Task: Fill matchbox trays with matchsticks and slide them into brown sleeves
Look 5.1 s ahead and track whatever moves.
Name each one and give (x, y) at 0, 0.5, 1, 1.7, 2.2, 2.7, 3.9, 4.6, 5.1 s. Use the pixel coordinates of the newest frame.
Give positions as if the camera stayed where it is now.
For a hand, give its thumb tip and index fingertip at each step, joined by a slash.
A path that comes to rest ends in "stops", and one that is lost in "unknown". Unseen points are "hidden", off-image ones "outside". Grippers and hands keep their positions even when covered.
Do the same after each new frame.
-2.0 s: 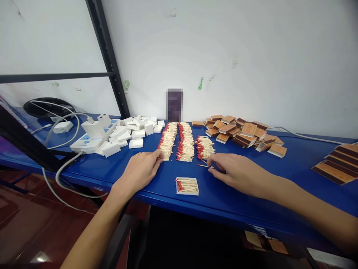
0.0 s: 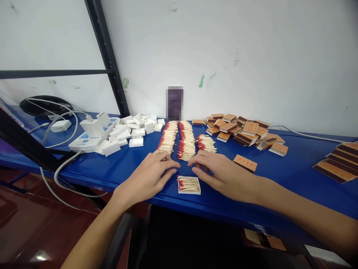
white matchbox tray: (189, 185) (189, 185) (189, 185) (189, 185) (189, 185) (193, 179) (193, 182) stops
left hand: (175, 170)/(182, 169) (177, 169)/(176, 174) (184, 189)/(182, 177) (186, 194)/(177, 183) (184, 186)/(181, 181) (160, 161)/(162, 160) (168, 164)/(166, 170) (159, 160)/(159, 162) (174, 167)/(173, 172)
right hand: (194, 168)/(190, 170) (195, 163)/(196, 166) (200, 171)/(203, 176) (195, 194)/(189, 185) (196, 196)/(181, 186) (197, 187)/(191, 176) (202, 174)/(204, 179) (213, 158)/(212, 161) (213, 158)/(212, 161)

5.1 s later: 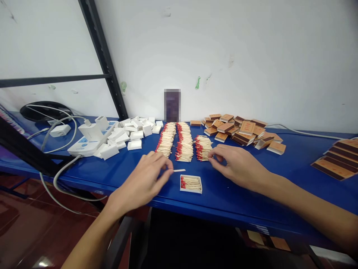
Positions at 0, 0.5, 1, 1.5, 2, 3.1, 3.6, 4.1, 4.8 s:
red-tipped matchstick: hidden (200, 164) (191, 182) hidden hidden hidden hidden hidden hidden
left hand: (172, 169)/(171, 174) (159, 161)/(159, 162) (159, 161)/(158, 165) (164, 164)/(161, 169) (169, 172)/(168, 171) (162, 168)/(161, 170) (163, 166)/(163, 168) (186, 181)/(187, 184) (185, 188)/(177, 194)
right hand: (211, 159)/(210, 162) (206, 167)/(209, 171) (196, 180)/(200, 182) (195, 182)/(194, 179) (203, 174)/(201, 174) (207, 163)/(210, 168) (198, 184)/(196, 187) (200, 194)/(189, 179) (192, 187)/(187, 187)

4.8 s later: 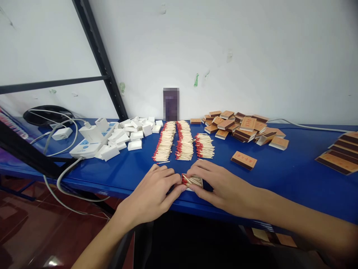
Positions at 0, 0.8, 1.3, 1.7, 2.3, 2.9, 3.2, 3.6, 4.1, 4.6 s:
white matchbox tray: (192, 182) (193, 186) (199, 184) (202, 185) (202, 185) (202, 186) (202, 187) stops
left hand: (186, 186)/(178, 193) (197, 194)/(181, 184) (193, 180)/(181, 173) (196, 194)/(199, 174) (197, 194)/(199, 186) (198, 194)/(199, 181) (197, 196)/(198, 180) (197, 196)/(198, 188) stops
right hand: (192, 186)/(188, 186) (198, 183)/(195, 185) (206, 189)/(200, 178) (209, 191)/(202, 181) (208, 191)/(200, 187) (204, 183)/(202, 186) (204, 183)/(202, 184) (204, 183)/(205, 189) (202, 186)/(204, 189) (202, 188)/(204, 190)

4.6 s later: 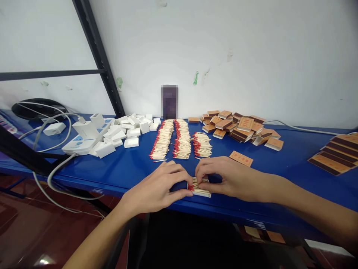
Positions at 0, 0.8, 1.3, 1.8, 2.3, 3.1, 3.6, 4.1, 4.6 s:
white matchbox tray: (199, 188) (197, 180) (196, 181) (196, 186) (200, 189) hidden hidden hidden hidden
brown matchbox sleeve: (241, 158) (240, 160) (218, 184) (216, 186) (220, 190) (201, 196) (319, 144) (328, 158) (326, 164)
left hand: (192, 195)/(193, 188) (192, 188)/(197, 176) (192, 189)/(195, 173) (191, 195)/(196, 178) (189, 194)/(200, 190) (202, 221)/(197, 177) (152, 157)/(149, 149) unknown
right hand: (198, 187)/(201, 189) (227, 163)/(229, 160) (223, 193)/(219, 182) (221, 196)/(215, 185) (226, 200)/(218, 184) (208, 205)/(199, 191) (318, 155)/(315, 144) (327, 162)/(333, 161) (250, 152)/(245, 148)

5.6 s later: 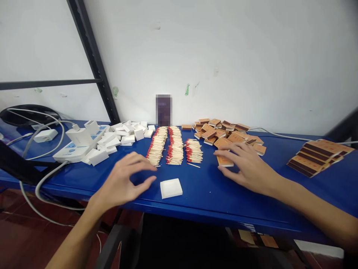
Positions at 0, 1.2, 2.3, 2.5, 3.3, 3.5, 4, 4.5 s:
red-tipped matchstick: (194, 165) (171, 184) (171, 191) (171, 191) hidden hidden hidden hidden
red-tipped matchstick: hidden hidden (176, 170) (174, 171) (168, 189) hidden hidden hidden
red-tipped matchstick: hidden hidden (152, 170) (152, 170) (153, 172) (153, 173) (160, 174) hidden
left hand: (154, 177)/(157, 174) (149, 169)/(155, 171) (146, 167)/(147, 168) (148, 169)/(148, 170) (149, 170)/(148, 174) (149, 171)/(148, 175) (157, 173)/(156, 176) (165, 195)/(166, 177)
right hand: (220, 164)/(215, 153) (181, 181)/(184, 187) (182, 164)/(184, 169) (182, 167)/(184, 172) (172, 183)/(170, 186) (172, 183)/(175, 188) (176, 185)/(181, 189) (184, 169)/(176, 170)

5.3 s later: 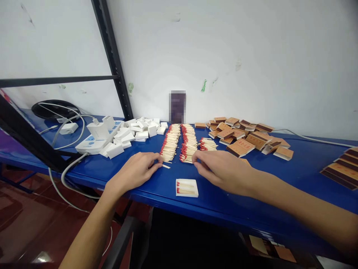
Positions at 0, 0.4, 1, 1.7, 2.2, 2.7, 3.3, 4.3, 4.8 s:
left hand: (163, 163)/(163, 165) (165, 161)/(163, 166) (164, 165)/(164, 165) (170, 167)/(170, 166) (163, 160)/(160, 165) (164, 161)/(163, 165) (166, 163)/(164, 169) (164, 165)/(161, 170) (176, 169)/(177, 171)
right hand: (196, 165)/(198, 171) (194, 163)/(197, 165) (195, 170)/(198, 175) (192, 168)/(196, 172) (196, 169)/(200, 174) (195, 164)/(198, 169) (195, 166)/(199, 171) (197, 175)/(200, 179) (194, 164)/(196, 168)

